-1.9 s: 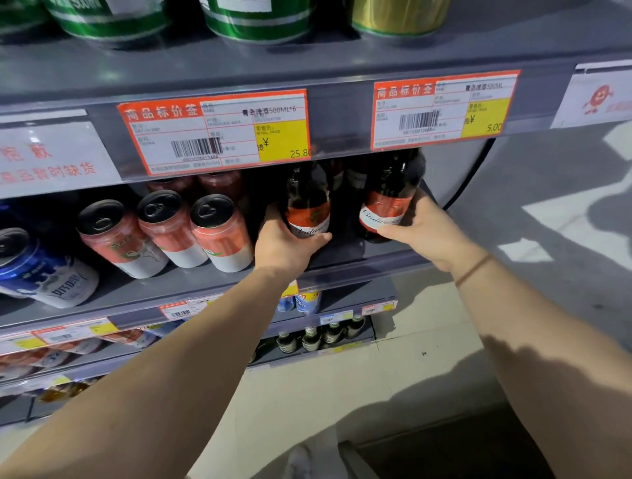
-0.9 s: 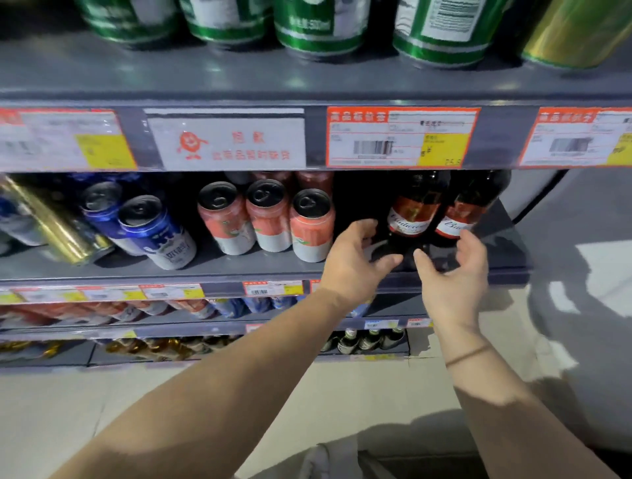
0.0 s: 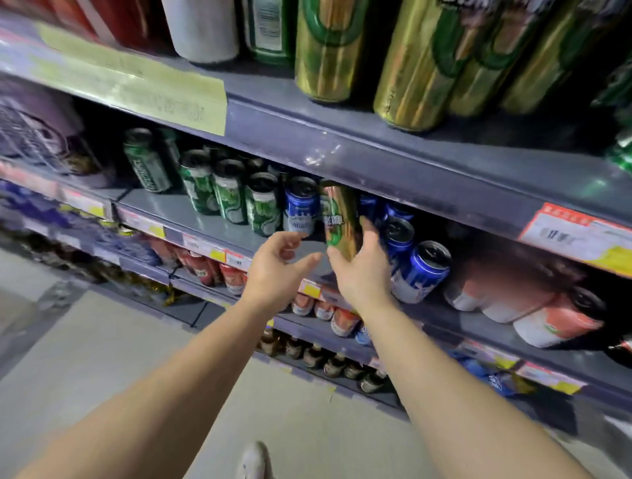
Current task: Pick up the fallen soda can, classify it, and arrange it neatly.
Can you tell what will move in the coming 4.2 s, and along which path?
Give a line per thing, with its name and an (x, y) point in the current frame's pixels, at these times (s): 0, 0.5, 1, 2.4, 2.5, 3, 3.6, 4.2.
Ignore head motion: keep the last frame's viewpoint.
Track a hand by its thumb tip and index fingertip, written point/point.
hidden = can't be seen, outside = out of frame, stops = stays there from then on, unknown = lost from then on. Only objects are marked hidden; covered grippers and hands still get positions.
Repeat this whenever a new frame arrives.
gold Yanjing beer can: (341, 219) (335, 229) (323, 231) (576, 19) stops
pink and white can: (202, 28) (202, 28) (202, 28) (202, 28) outside outside (374, 276) (478, 289)
left hand: (319, 249)/(302, 234) (306, 256)/(292, 228) (325, 283)/(336, 242) outside outside (195, 33)/outside (365, 315)/(366, 244) (435, 302)/(426, 278)
right hand: (330, 245)/(359, 218) (310, 234)/(343, 229) (292, 271)/(342, 201) (382, 81)/(399, 35) (325, 91)/(324, 61) (122, 21)/outside (342, 289)/(379, 254) (462, 289)/(498, 298)

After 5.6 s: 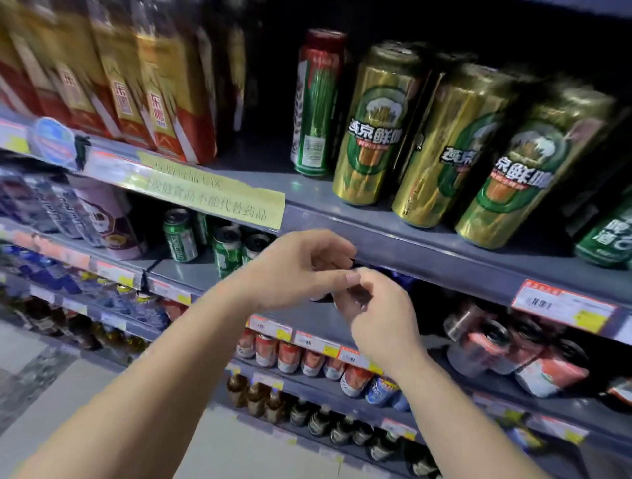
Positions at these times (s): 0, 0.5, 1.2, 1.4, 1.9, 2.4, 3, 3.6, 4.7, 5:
green and red Tsingtao can: (317, 104) (317, 104) (315, 99) (392, 111) outside outside outside outside outside outside
left hand: (356, 274)/(355, 256) (339, 134)/(315, 104) (327, 166)/(307, 114) (374, 191)/(373, 120) outside outside outside outside outside outside
right hand: (335, 285)/(334, 288) (375, 187)/(371, 171) (331, 176)/(365, 121) (352, 180)/(392, 125) outside outside outside outside outside outside

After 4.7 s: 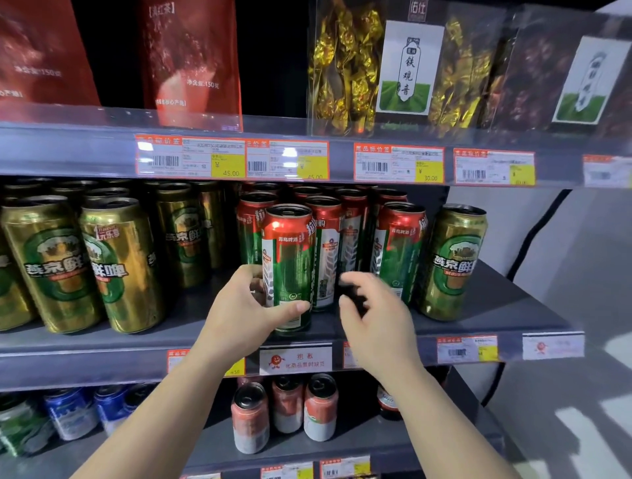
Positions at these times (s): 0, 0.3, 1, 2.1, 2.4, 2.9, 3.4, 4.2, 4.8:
green and red Tsingtao can: (288, 267) (303, 267) (392, 258) hidden hidden hidden hidden hidden hidden
gold Yanjing beer can: (451, 262) (451, 262) (451, 259) (354, 242) (207, 249) (205, 251) (188, 237) stops
gold Yanjing beer can: outside outside outside outside outside (2, 258) (4, 267) outside outside
left hand: (308, 304)/(276, 271) (324, 306)/(292, 277) (413, 302)/(395, 268) (254, 272)/(240, 251) (17, 262)/outside (26, 289)/outside (16, 306)/(4, 268) (16, 287)/outside (36, 272)/outside
right hand: (344, 293)/(342, 269) (384, 289)/(399, 261) (421, 282)/(465, 257) (306, 290)/(344, 262) (165, 298)/(195, 270) (173, 279)/(213, 245) (122, 266)/(156, 241) (80, 302)/(148, 257) (87, 290)/(141, 249)

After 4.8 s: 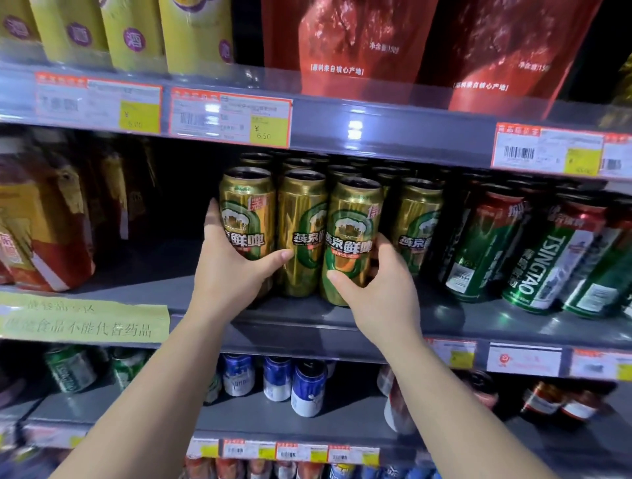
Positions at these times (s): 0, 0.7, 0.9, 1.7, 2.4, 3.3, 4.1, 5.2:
gold Yanjing beer can: (416, 227) (416, 227) (416, 227) (411, 237) (413, 242) stops
gold Yanjing beer can: (247, 227) (257, 223) (258, 222) (262, 223) (262, 230) stops
green and red Tsingtao can: (482, 242) (482, 242) (482, 242) (482, 242) (482, 242) (481, 243) (471, 241) (503, 246)
green and red Tsingtao can: (604, 267) (604, 267) (604, 267) (604, 267) (604, 267) (604, 267) (604, 257) (591, 257)
left hand: (292, 247)/(217, 193) (280, 263)/(241, 238) (280, 269)/(238, 238) (282, 271)/(246, 241) (474, 311)/(439, 252) (496, 292)/(441, 254) (484, 286)/(448, 257) (558, 316)/(555, 290)
right hand: (330, 269)/(366, 233) (341, 267)/(381, 244) (345, 267)/(377, 257) (386, 264)/(434, 241) (510, 281)/(537, 260) (522, 282)/(551, 274) (566, 278)/(614, 277) (571, 299)/(601, 267)

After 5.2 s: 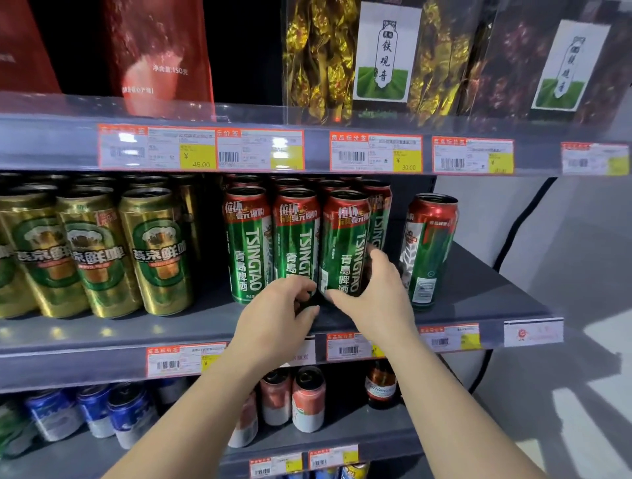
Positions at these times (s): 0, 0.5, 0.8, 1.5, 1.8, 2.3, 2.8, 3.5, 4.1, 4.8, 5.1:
pink and white can: (245, 422) (245, 422) (245, 422) (245, 422) (245, 422) (245, 422) (245, 422) (241, 402) (242, 391) stops
green and red Tsingtao can: (427, 250) (410, 247) (391, 250) (390, 240) (402, 243) (402, 243) (402, 243) (402, 243) hidden hidden hidden
pink and white can: (308, 399) (308, 399) (308, 399) (308, 399) (308, 399) (308, 399) (308, 399) (308, 399) (306, 386) (285, 409) (273, 422)
left hand: (316, 304)/(317, 280) (352, 302)/(362, 284) (353, 304)/(362, 287) (354, 306)/(362, 282) (358, 311)/(363, 278) (263, 303)/(270, 290) (263, 302)/(273, 291) (255, 432)/(228, 416) (252, 418)/(237, 391) (254, 425)/(225, 401) (236, 428)/(228, 397)
right hand: (326, 286)/(361, 252) (380, 289)/(416, 267) (385, 297)/(408, 257) (371, 290)/(395, 249) (370, 303)/(417, 264) (304, 312)/(307, 295) (281, 298)/(285, 291) (303, 425)/(322, 393) (293, 405)/(321, 390) (259, 400)/(282, 360) (263, 395)/(263, 360)

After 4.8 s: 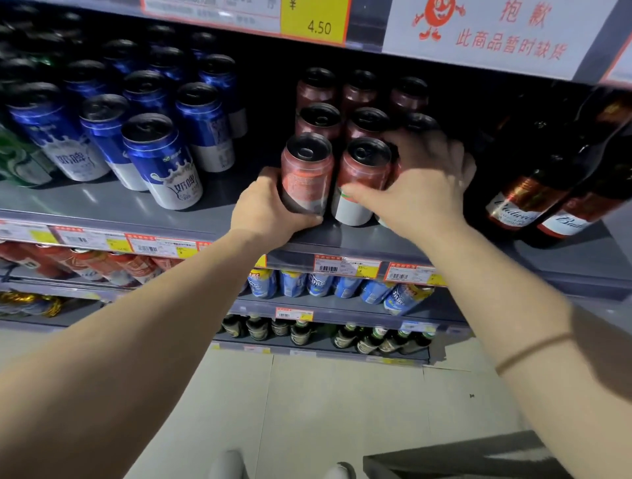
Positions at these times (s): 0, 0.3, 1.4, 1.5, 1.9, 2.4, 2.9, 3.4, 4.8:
pink and white can: (402, 197) (393, 205) (393, 205) (393, 205) (393, 205) (409, 189) stops
blue and white can: (163, 161) (163, 161) (163, 161) (163, 161) (163, 161) (163, 161) (163, 161) (163, 161) (191, 158)
left hand: (323, 219)/(285, 185) (298, 218)/(288, 182) (325, 217)/(293, 184) (326, 223)/(292, 184) (318, 213)/(292, 185) (318, 208)/(291, 181) (355, 214)/(306, 175) (328, 209)/(287, 183) (56, 162)/(28, 138)
right hand: (342, 186)/(381, 141) (350, 179)/(350, 133) (348, 170)/(369, 143) (348, 170)/(368, 144) (374, 173)/(407, 132) (395, 182)/(417, 156) (444, 237)/(477, 205) (487, 250)/(496, 216) (183, 152)/(229, 110)

